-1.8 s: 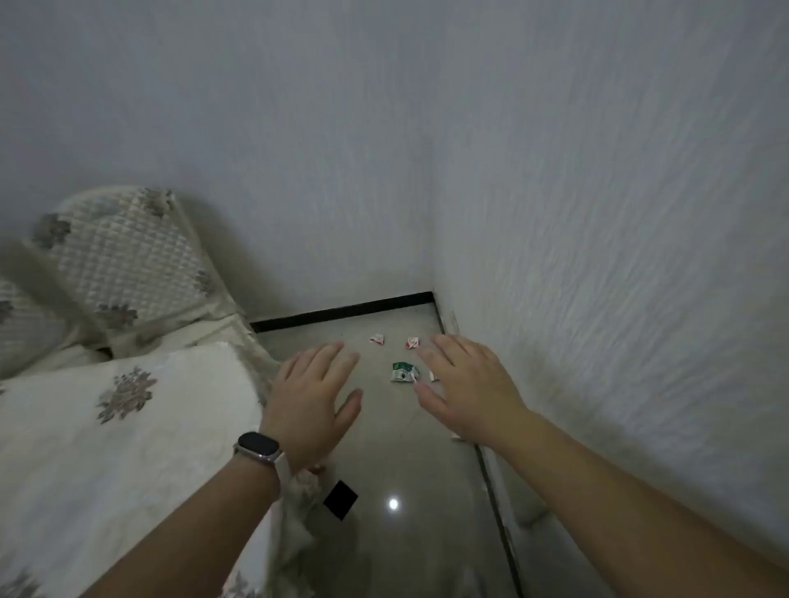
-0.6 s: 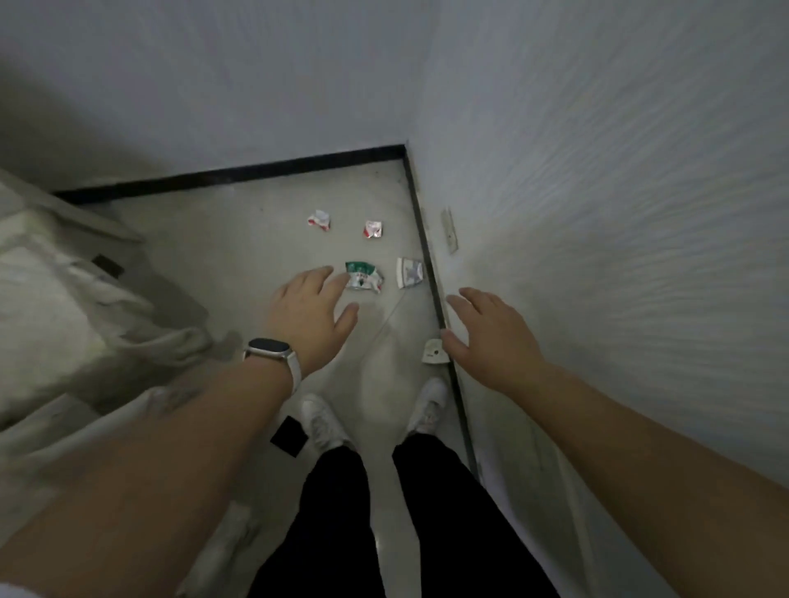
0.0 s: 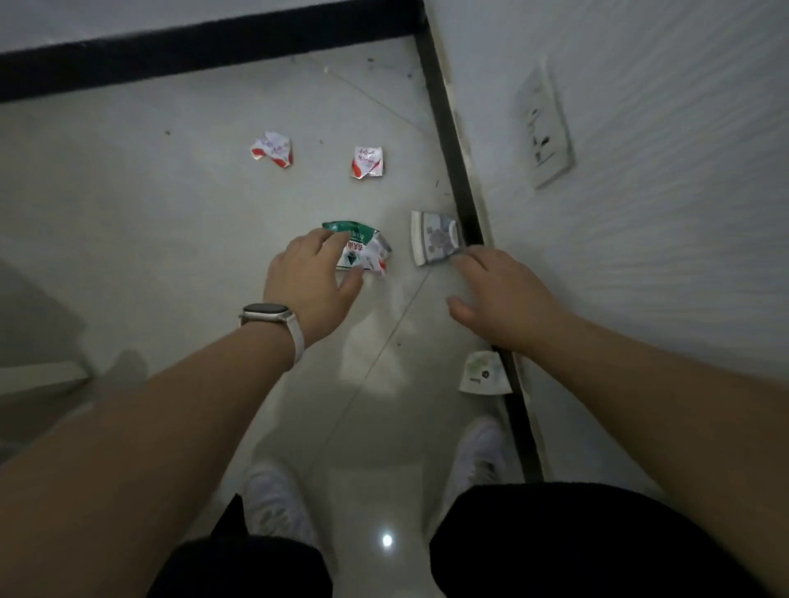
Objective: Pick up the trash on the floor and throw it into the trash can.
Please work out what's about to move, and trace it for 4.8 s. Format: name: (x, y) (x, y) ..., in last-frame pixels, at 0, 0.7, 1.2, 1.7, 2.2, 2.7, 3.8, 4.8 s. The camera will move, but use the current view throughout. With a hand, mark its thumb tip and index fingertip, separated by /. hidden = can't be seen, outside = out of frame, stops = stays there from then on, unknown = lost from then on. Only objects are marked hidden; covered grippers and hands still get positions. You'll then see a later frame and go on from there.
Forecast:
crumpled green and white plastic wrapper: (360, 247) (359, 254) (356, 240) (306, 224) hidden hidden hidden hidden
flattened paper cup with gray pattern: (435, 237) (425, 239) (423, 222) (455, 182) hidden hidden hidden hidden
left hand: (355, 265)/(341, 236) (345, 281)/(350, 241) (341, 252)/(341, 253) (307, 216)/(295, 257) unknown
right hand: (451, 296)/(457, 252) (428, 273)/(426, 230) (426, 232)/(433, 230) (455, 194)/(467, 183) unknown

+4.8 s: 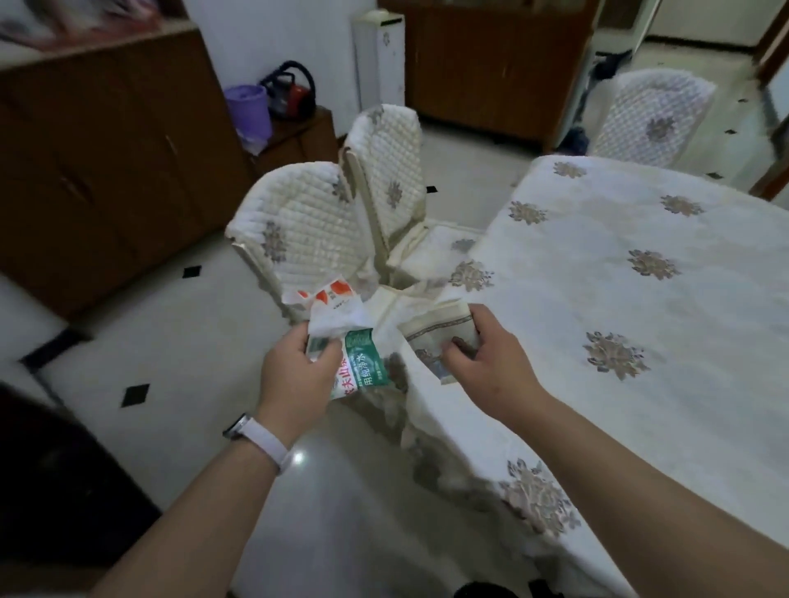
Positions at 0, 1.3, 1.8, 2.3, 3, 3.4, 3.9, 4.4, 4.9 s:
crumpled green and white plastic wrapper: (343, 335) (15, 223) (15, 163) (91, 105) (194, 77) (241, 57) (309, 47) (357, 36) (397, 25)
flattened paper cup with gray pattern: (440, 337) (78, 190) (70, 150) (136, 101) (220, 70) (261, 54) (332, 50) (378, 35) (410, 23)
left hand: (337, 338)/(340, 341) (14, 228)/(13, 222) (9, 164)/(14, 162) (90, 106)/(89, 99) (191, 77)/(194, 76) (238, 57)/(240, 57) (308, 50)/(308, 46) (355, 36)/(356, 36) (395, 25)/(395, 27)
right hand: (449, 342)/(447, 319) (85, 192)/(74, 178) (77, 151)/(70, 141) (140, 103)/(135, 93) (224, 71)/(223, 65) (263, 55)/(264, 49) (334, 51)/(335, 46) (379, 36)/(380, 32) (410, 23)/(413, 19)

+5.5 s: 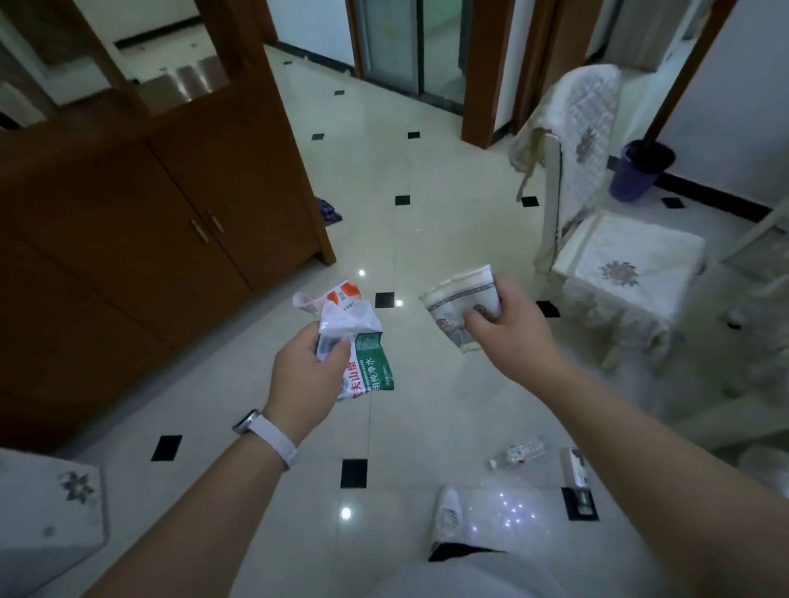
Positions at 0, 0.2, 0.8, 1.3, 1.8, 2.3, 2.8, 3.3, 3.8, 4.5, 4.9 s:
crumpled green and white plastic wrapper: (351, 335) (392, 245) (388, 134) (416, 76) (477, 27) (518, 15) outside outside outside (697, 26) (684, 82)
flattened paper cup with gray pattern: (462, 305) (492, 224) (457, 126) (465, 75) (521, 24) (559, 14) outside outside outside (720, 26) (700, 87)
left hand: (346, 337)/(353, 334) (384, 250)/(390, 248) (384, 138)/(387, 143) (412, 79)/(416, 83) (471, 31)/(473, 34) (513, 20)/(515, 23) outside outside outside (692, 32)/(692, 33) (678, 89)/(676, 88)
right hand: (473, 309)/(470, 297) (501, 223)/(500, 215) (460, 124)/(459, 113) (467, 75)/(468, 66) (524, 22)/(527, 13) (562, 16)/(564, 8) outside outside outside (720, 32)/(723, 33) (699, 92)/(703, 93)

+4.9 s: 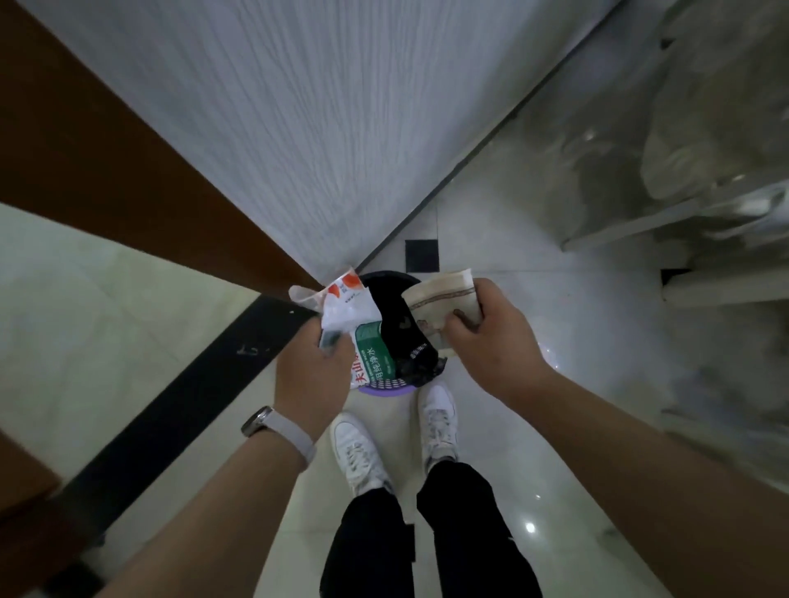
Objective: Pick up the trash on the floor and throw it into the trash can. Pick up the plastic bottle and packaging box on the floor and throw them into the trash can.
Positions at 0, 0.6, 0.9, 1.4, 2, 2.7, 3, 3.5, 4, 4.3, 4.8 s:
crumpled green and white plastic wrapper: (354, 327) (383, 322) (372, 332) hidden hidden hidden hidden hidden hidden hidden hidden
flattened paper cup with gray pattern: (441, 307) (402, 326) (390, 327) (390, 327) hidden hidden hidden hidden hidden hidden hidden
left hand: (345, 328)/(349, 340) (388, 336)/(385, 329) (392, 366)/(389, 359) (387, 339)/(389, 310) unknown
right hand: (455, 312)/(451, 293) (410, 334)/(412, 318) (416, 335)/(416, 318) (439, 347)/(450, 320) unknown

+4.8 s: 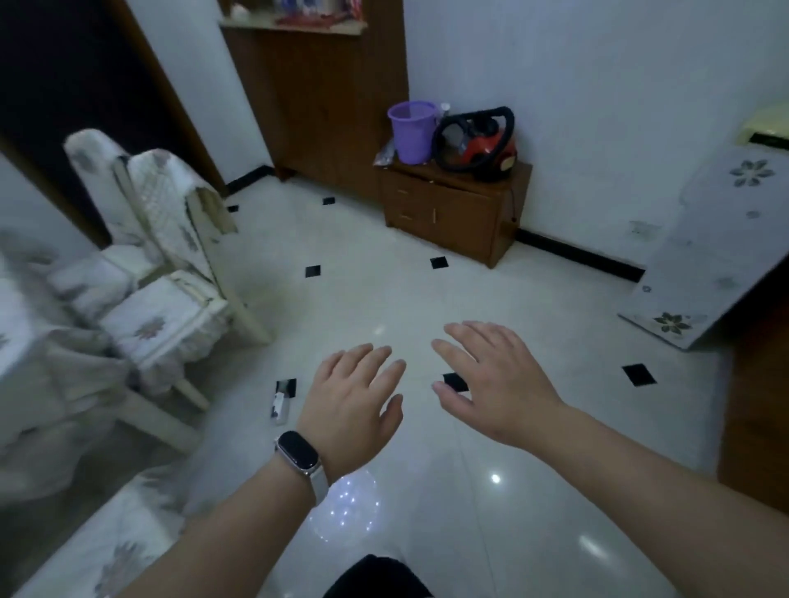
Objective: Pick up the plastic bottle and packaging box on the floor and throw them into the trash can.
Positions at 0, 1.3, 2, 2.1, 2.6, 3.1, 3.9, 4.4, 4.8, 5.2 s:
clear ribbed plastic bottle with red and white label: (320, 413) (320, 413) (320, 413) (320, 413) (320, 413) (320, 413) (309, 416) (309, 420) (284, 416) (255, 408)
clear boxy plastic container with black and white label: (280, 403) (280, 403) (280, 403) (280, 403) (280, 403) (280, 403) (278, 407) (277, 412) (253, 412) (228, 396)
left hand: (393, 397)/(394, 366) (251, 219)/(241, 219) (223, 233)/(209, 241) (216, 240)/(202, 250) (200, 289)/(190, 306) (251, 343)/(254, 357) (310, 404)/(311, 424) (309, 407)/(313, 424) (284, 401)/(285, 412) (256, 391)/(257, 405)
right hand: (440, 380)/(442, 344) (282, 197)/(275, 192) (234, 210)/(221, 213) (225, 215)/(211, 219) (189, 262)/(177, 271) (229, 336)/(221, 346) (287, 393)/(269, 401) (285, 397)/(275, 401) (264, 395)/(252, 400) (244, 373)/(227, 385)

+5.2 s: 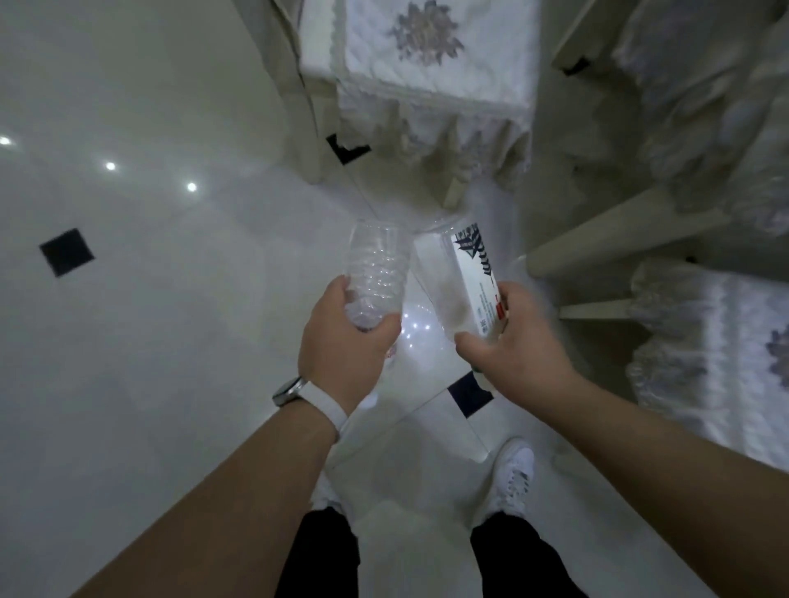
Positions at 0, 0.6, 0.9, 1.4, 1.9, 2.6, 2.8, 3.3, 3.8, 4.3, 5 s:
clear ribbed plastic bottle with red and white label: (376, 284) hidden hidden hidden hidden hidden hidden hidden hidden hidden outside
clear boxy plastic container with black and white label: (461, 281) outside hidden hidden hidden hidden hidden hidden outside outside outside

